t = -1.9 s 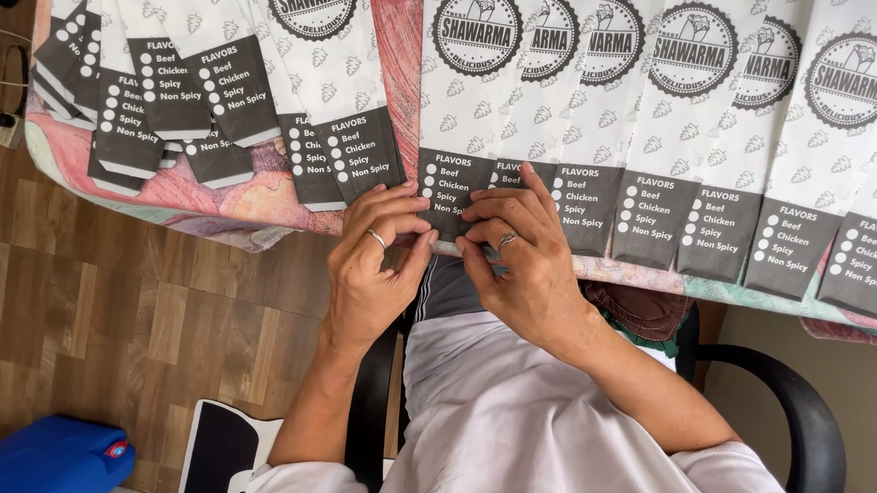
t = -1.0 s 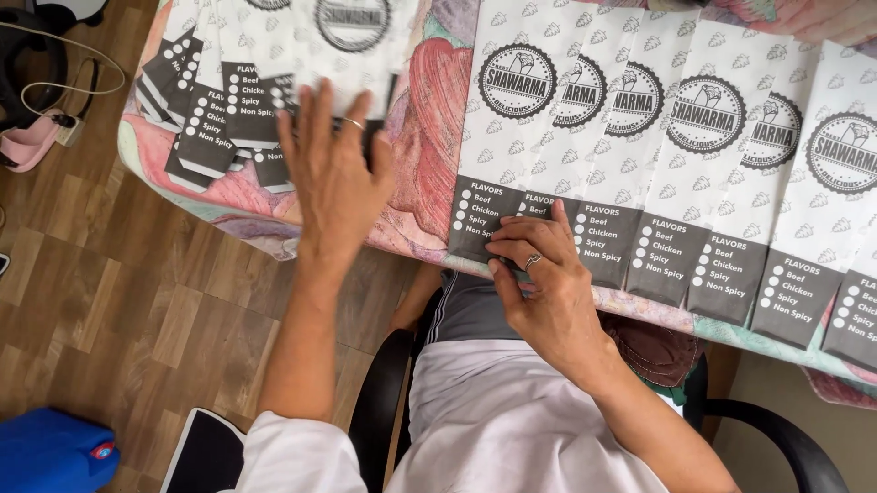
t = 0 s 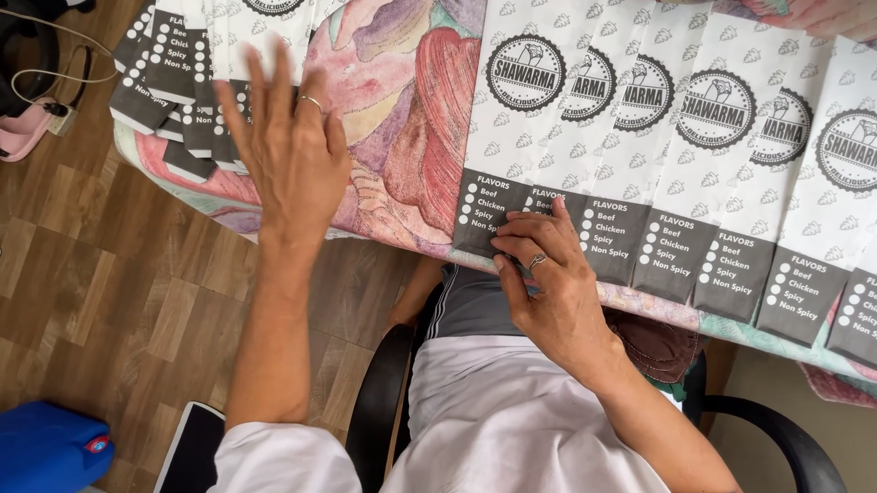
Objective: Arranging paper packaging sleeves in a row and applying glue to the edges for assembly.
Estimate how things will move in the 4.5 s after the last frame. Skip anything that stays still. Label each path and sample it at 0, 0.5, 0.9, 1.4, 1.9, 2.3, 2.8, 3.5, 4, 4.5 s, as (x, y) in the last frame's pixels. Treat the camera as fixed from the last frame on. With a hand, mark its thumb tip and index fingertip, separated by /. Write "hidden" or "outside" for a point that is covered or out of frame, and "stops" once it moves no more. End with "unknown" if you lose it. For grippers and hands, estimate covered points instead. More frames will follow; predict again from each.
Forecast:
shawarma paper sleeve: (267, 41) (432, 85) (435, 87) (436, 105) (433, 111) (429, 113) (436, 113) (439, 110) (430, 112) (429, 112)
shawarma paper sleeve: hidden hidden hidden (359, 166) (318, 159) (318, 159) (318, 159) (318, 159) (318, 159) (329, 109)
shawarma paper sleeve: hidden (309, 108) (306, 102) (298, 84) (267, 90) stops
left hand: (335, 113)/(323, 70) (463, 186)/(457, 129) (370, 179)/(364, 161) (321, 186)/(343, 149) (373, 235)/(345, 206) (398, 242)/(392, 232) (403, 226)/(396, 224) (390, 227)/(416, 219) (314, 183)/(317, 166) (294, 186)/(285, 148)
right hand: (500, 255)/(494, 247) (500, 258)/(494, 250) (508, 255)/(480, 254) (413, 260)/(412, 232) (407, 257)/(414, 243) (410, 251)/(417, 247) (426, 233)/(429, 237) (468, 253)/(470, 235) (402, 245)/(397, 213) (345, 249)/(335, 206)

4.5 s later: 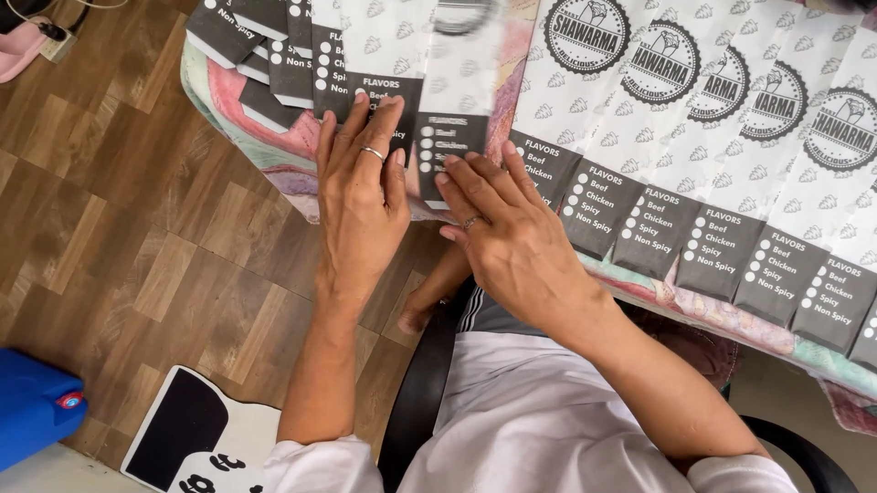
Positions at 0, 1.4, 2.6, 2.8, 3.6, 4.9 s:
shawarma paper sleeve: (460, 66) (503, 62) (515, 68) (517, 68) (520, 76) (520, 76)
shawarma paper sleeve: (388, 36) (435, 38) (443, 43) (443, 43) (445, 43) (457, 47)
shawarma paper sleeve: (327, 14) (327, 14) (327, 14) (327, 14) (327, 14) (357, 17)
left hand: (392, 149)/(397, 104) (449, 195)/(447, 183) (428, 176)/(455, 178) (418, 182)/(418, 174) (385, 159)/(383, 158) (315, 141)/(317, 118)
right hand: (441, 226)/(441, 176) (455, 211)/(470, 202) (489, 203)/(474, 184) (490, 199)/(472, 186) (412, 170)/(419, 182) (335, 159)/(345, 133)

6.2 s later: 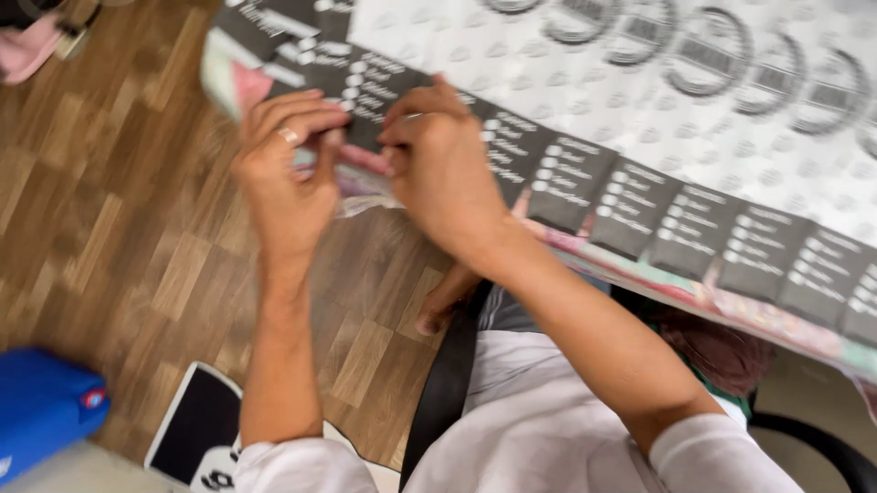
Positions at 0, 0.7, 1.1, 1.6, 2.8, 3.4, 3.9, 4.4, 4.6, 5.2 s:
left hand: (332, 122)/(347, 120) (599, 215)/(677, 211) outside outside outside outside outside outside outside outside
right hand: (390, 148)/(377, 146) outside outside outside outside outside outside outside outside outside

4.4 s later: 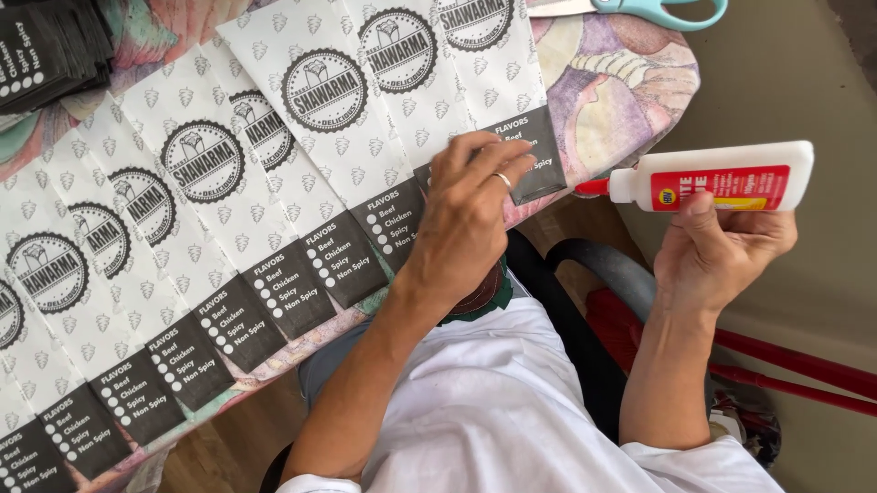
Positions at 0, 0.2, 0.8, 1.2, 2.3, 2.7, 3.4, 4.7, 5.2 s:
white glue bottle with red cap: (706, 182) (647, 197) (552, 217) (545, 221) (545, 218) (580, 215) (496, 239) (523, 230) (551, 220)
left hand: (492, 182)/(528, 153) (457, 210)/(462, 196) (472, 250)/(462, 206) (475, 245)/(460, 207) (437, 217)/(460, 205) (398, 244)/(400, 229) (419, 286)/(399, 241) (374, 251)/(398, 243) (375, 260)/(378, 244)
right hand: (702, 193)/(734, 167) (639, 213)/(672, 188) (538, 238)/(576, 235) (532, 242)/(567, 237) (533, 236)/(568, 220) (579, 235)/(626, 207) (487, 259)/(519, 240) (517, 246)/(553, 232) (551, 228)/(584, 236)

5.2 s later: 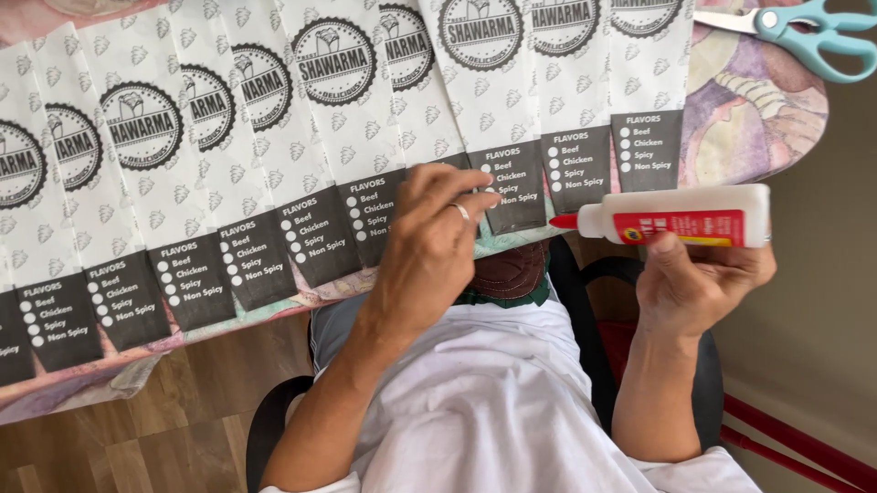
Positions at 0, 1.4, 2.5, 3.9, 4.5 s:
white glue bottle with red cap: (671, 219) (591, 219) (557, 224) (440, 239) (507, 230)
left hand: (484, 211)/(497, 194) (451, 245)/(436, 217) (425, 221)/(432, 220) (393, 280)/(381, 236) (385, 252)/(377, 243)
right hand: (663, 229)/(690, 245) (573, 237)/(613, 233) (547, 250)/(616, 223) (424, 268)/(447, 242) (497, 255)/(541, 240)

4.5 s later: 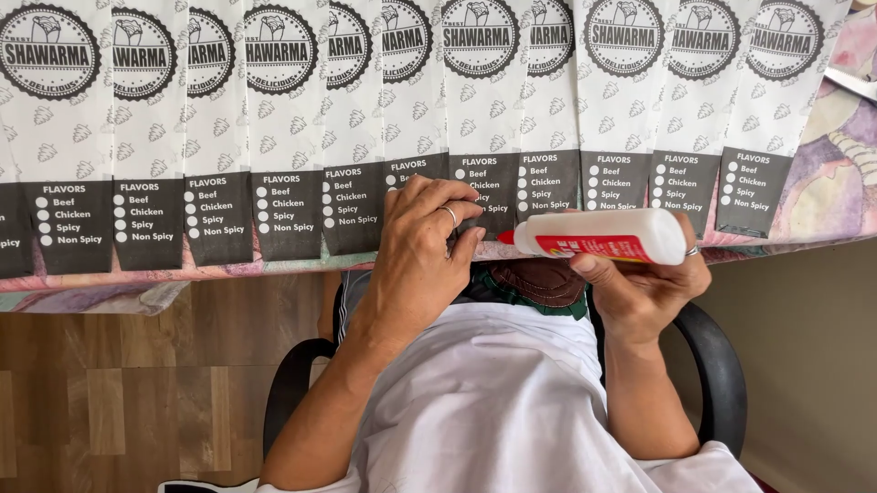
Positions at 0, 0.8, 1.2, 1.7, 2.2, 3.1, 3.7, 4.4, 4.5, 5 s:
white glue bottle with red cap: (598, 236) (547, 232) (637, 232) (507, 221) (518, 218) (563, 220) (491, 222) (532, 218) (565, 215) (503, 211)
left hand: (481, 229)/(478, 218) (455, 213)/(476, 215) (434, 213)/(440, 196) (416, 252)/(412, 216) (420, 260)/(413, 217) (422, 244)/(412, 219) (397, 222)/(405, 222) (390, 221)/(406, 220) (386, 220)/(406, 217) (339, 245)/(335, 229)
right hand: (583, 257)/(628, 252) (538, 260)/(577, 233) (630, 257)/(688, 252) (486, 247)/(533, 244) (505, 244)/(552, 232) (552, 243)/(608, 237) (487, 247)/(522, 218) (523, 242)/(563, 209) (555, 240)/(631, 227) (493, 238)/(538, 233)

